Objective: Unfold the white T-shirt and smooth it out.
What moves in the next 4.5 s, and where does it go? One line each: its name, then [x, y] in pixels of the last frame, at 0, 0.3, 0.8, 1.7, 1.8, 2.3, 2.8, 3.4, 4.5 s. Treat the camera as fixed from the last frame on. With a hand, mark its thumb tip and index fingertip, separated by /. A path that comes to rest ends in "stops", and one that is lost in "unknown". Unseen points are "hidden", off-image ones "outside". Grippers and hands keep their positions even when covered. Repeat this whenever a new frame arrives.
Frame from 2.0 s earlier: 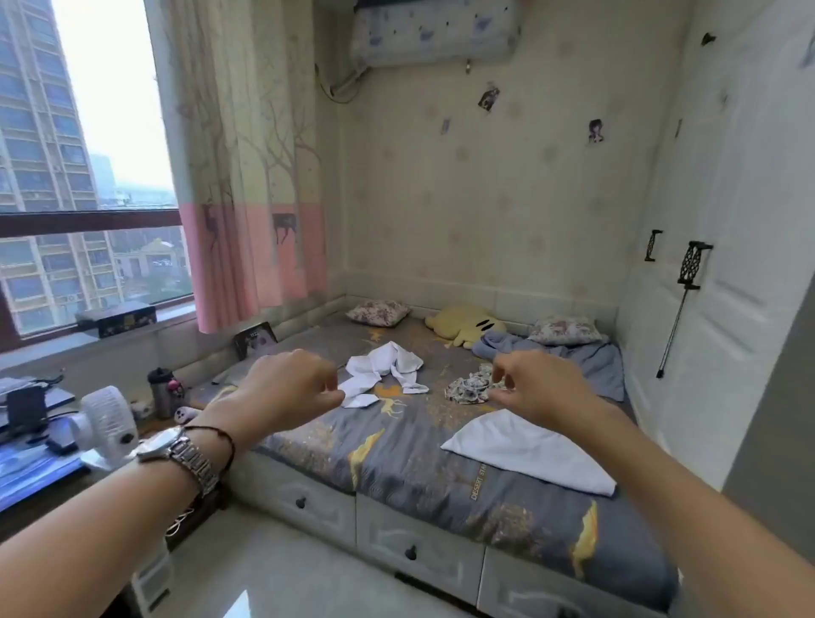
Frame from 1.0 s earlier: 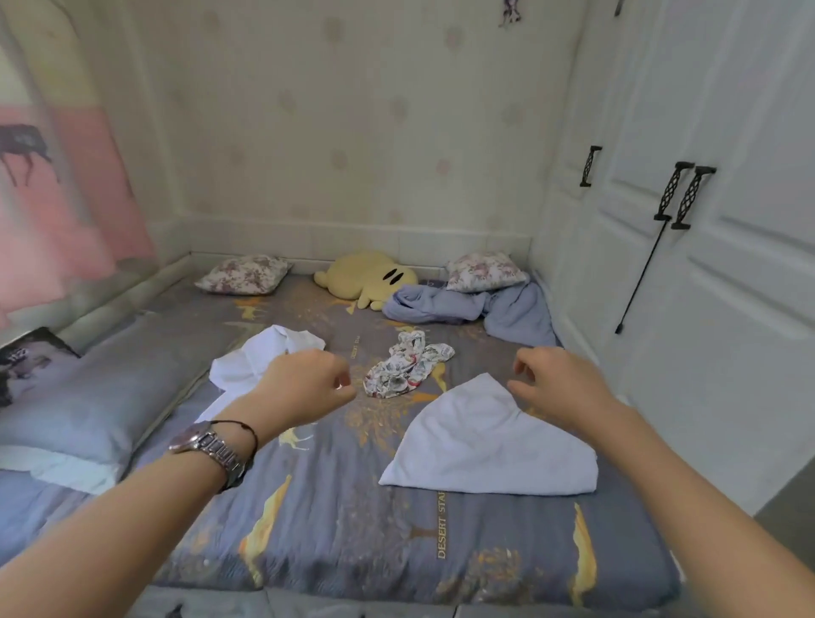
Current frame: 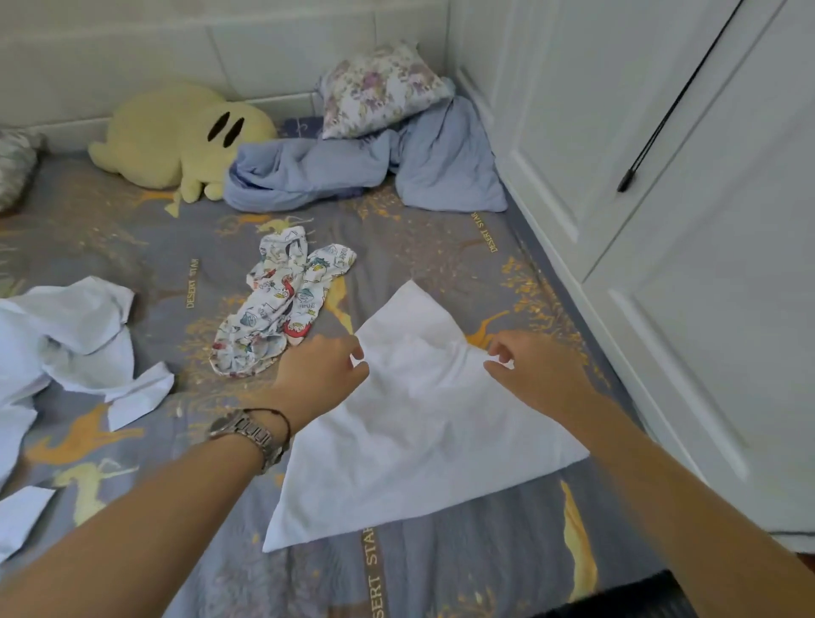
white T-shirt with black butterfly print: [420, 433] [420, 433] [424, 415] [422, 433] [423, 432] [431, 452] stops
left hand: [364, 354]/[362, 346] [372, 336]/[371, 326] [373, 337]/[364, 316] [363, 347]/[358, 339] [351, 359]/[346, 353] [326, 428]/[334, 423] [416, 398]/[407, 416] [390, 511]/[385, 496] [378, 434]/[353, 440]
right hand: [488, 357]/[491, 353] [461, 333]/[464, 330] [435, 324]/[436, 304] [432, 336]/[425, 307] [423, 344]/[422, 316] [422, 444]/[412, 430] [441, 434]/[433, 423] [436, 442]/[429, 431] [452, 447]/[456, 437]

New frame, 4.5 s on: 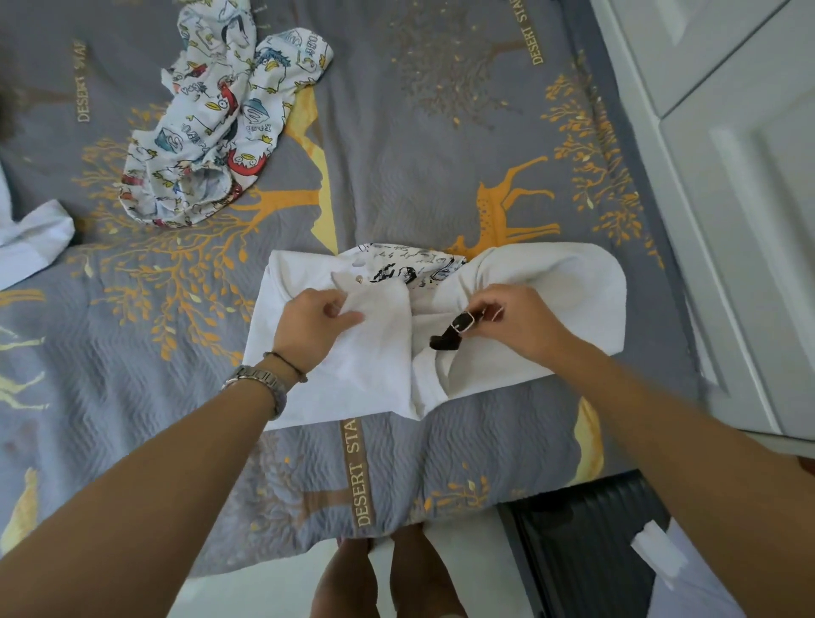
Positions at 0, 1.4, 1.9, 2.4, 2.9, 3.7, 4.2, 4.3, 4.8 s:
white T-shirt with black butterfly print: [427, 331] [420, 329] [414, 335] [415, 335] [422, 336] [428, 342] [433, 347] [431, 347] [419, 339]
left hand: [361, 313]/[326, 320] [399, 313]/[393, 296] [428, 290]/[428, 268] [414, 283]/[409, 267] [421, 279]/[429, 260] [450, 309]/[471, 280] [482, 334]/[489, 323] [475, 333]/[492, 322] [429, 264]/[467, 271]
right hand: [460, 335]/[466, 322] [431, 352]/[435, 329] [434, 338]/[443, 318] [422, 360]/[428, 358] [440, 341]/[451, 330] [483, 329]/[476, 318] [488, 341]/[496, 326] [472, 342]/[491, 329] [432, 345]/[474, 333]

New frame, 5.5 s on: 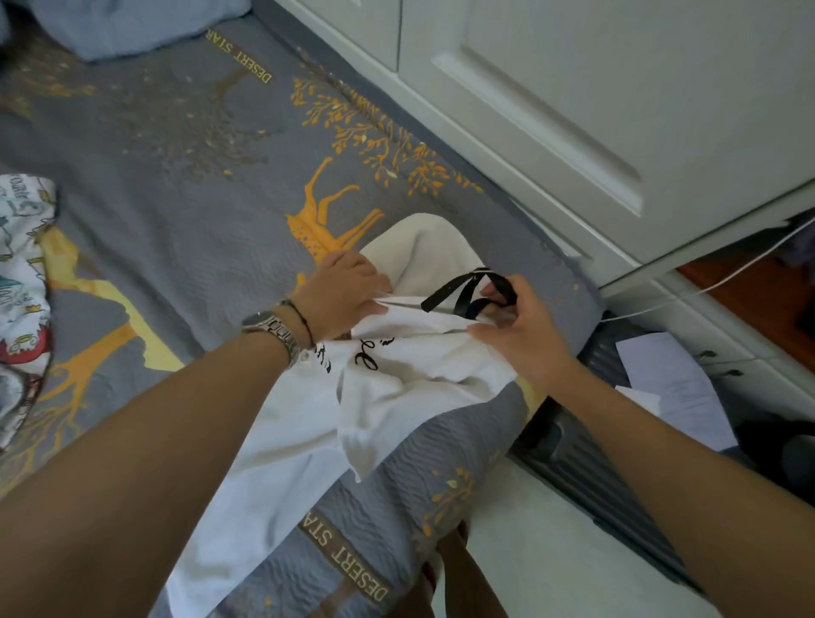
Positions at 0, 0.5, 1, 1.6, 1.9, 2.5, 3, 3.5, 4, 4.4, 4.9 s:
white T-shirt with black butterfly print: [369, 389] [372, 382] [384, 377] [385, 362] [370, 327] [216, 274] hidden hidden hidden hidden outside
left hand: [386, 303]/[386, 288] [397, 285]/[383, 279] [361, 281]/[352, 271] [323, 229]/[336, 221] [240, 154]/[257, 135] unknown
right hand: [470, 328]/[483, 299] [497, 291]/[506, 263] [506, 282]/[518, 246] [514, 246]/[527, 192] [515, 162]/[537, 73] unknown

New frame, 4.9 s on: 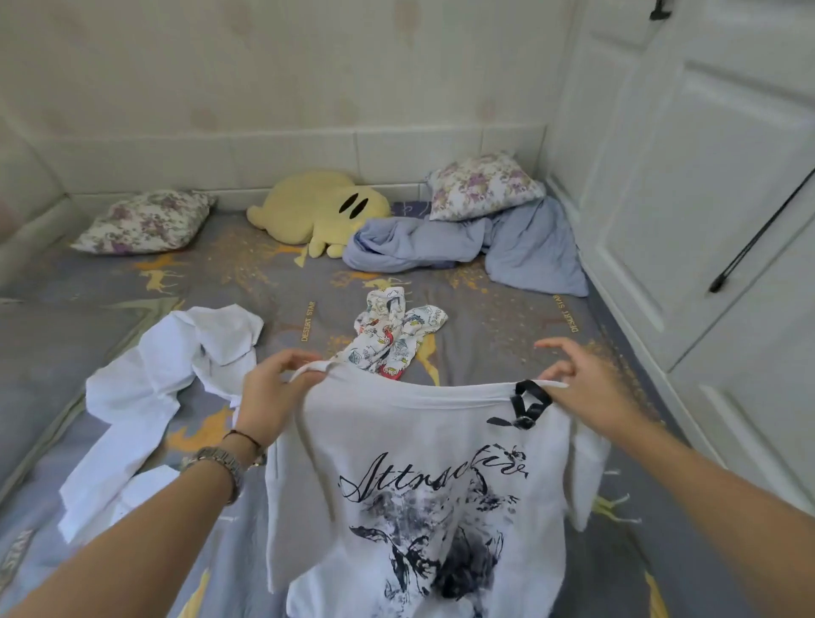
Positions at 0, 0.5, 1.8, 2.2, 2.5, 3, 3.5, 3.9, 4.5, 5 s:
white T-shirt with black butterfly print: [430, 529] [440, 493] [423, 509] [423, 491] [423, 487] [435, 474] [438, 490] [418, 491] [419, 502] [457, 505]
left hand: [321, 374]/[319, 362] [382, 352]/[379, 343] [467, 364]/[467, 361] [526, 401]/[541, 395] [536, 406]/[545, 405] [565, 392]/[562, 390] [565, 399]/[568, 393] [592, 471]/[596, 454] [578, 466]/[581, 448] [414, 411]/[412, 411]
right hand: [528, 391]/[531, 349] [510, 371]/[511, 344] [534, 431]/[542, 421] [556, 448]/[555, 446] [578, 442]/[577, 440] [639, 432]/[639, 436] [630, 444]/[649, 442] [611, 484]/[619, 474] [628, 496]/[630, 488] [535, 411]/[532, 407]

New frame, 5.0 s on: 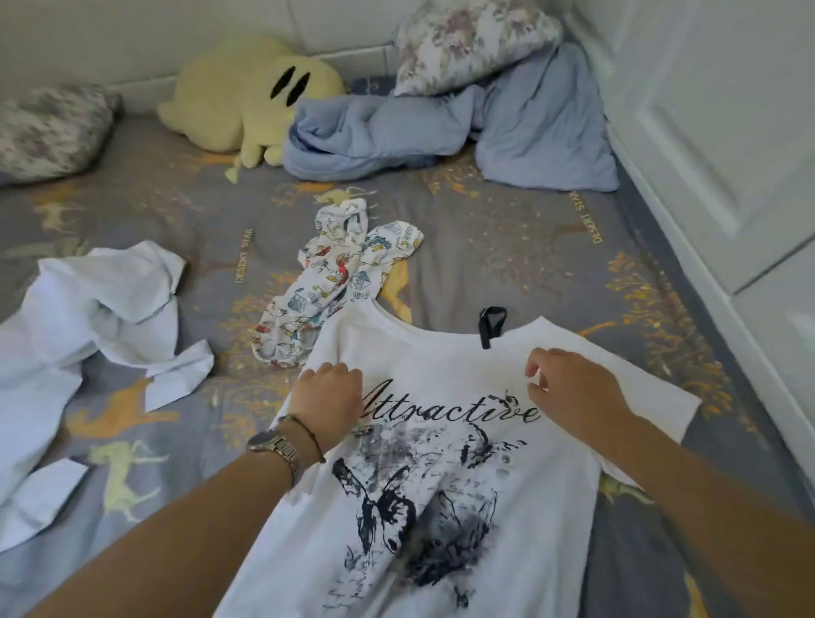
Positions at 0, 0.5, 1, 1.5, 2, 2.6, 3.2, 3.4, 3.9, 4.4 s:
white T-shirt with black butterfly print: [433, 484] [433, 484] [440, 486] [433, 465] [407, 453] [404, 474] [404, 474] [404, 474] [404, 474] [401, 481]
left hand: [355, 384]/[356, 382] [291, 367]/[288, 375] [288, 424]/[275, 421] [236, 404]/[228, 406] [208, 341]/[202, 344] [184, 360]/[184, 359] [207, 571]/[212, 571] outside/[201, 607] outside/[231, 613] outside
right hand: [532, 375]/[528, 368] [390, 338]/[386, 332] [315, 352]/[301, 337] [292, 342]/[298, 336] [288, 313]/[303, 307] [329, 317]/[333, 308] [454, 505]/[457, 501] [476, 606]/[482, 592] outside outside

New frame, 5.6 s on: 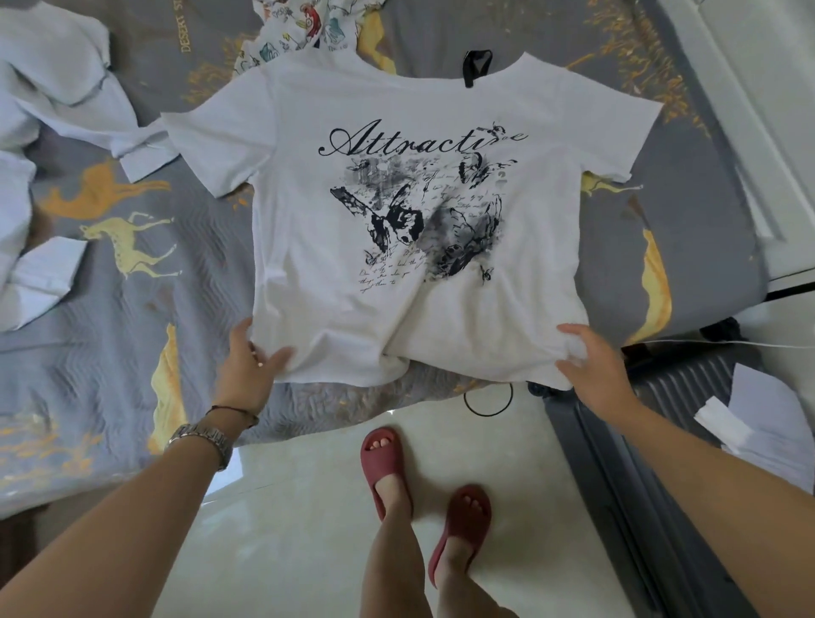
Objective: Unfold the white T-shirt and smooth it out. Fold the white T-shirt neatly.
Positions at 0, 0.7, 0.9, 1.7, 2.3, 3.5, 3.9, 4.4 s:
white T-shirt with black butterfly print: [418, 219] [405, 234] [403, 234] [405, 240] [408, 238] [375, 262] [375, 262] [382, 238]
left hand: [287, 350]/[253, 321] [266, 393]/[250, 350] [252, 388]/[252, 373] [244, 415]/[253, 398] [249, 442]/[248, 428] [469, 122]/[472, 120] [554, 104]/[554, 98] [612, 138]/[619, 134]
right hand: [562, 365]/[556, 334] [551, 370]/[548, 357] [564, 364]/[557, 353] [578, 386]/[584, 363] [577, 402]/[580, 379] [609, 189]/[613, 190] [585, 183]/[605, 185] [576, 196]/[591, 195]

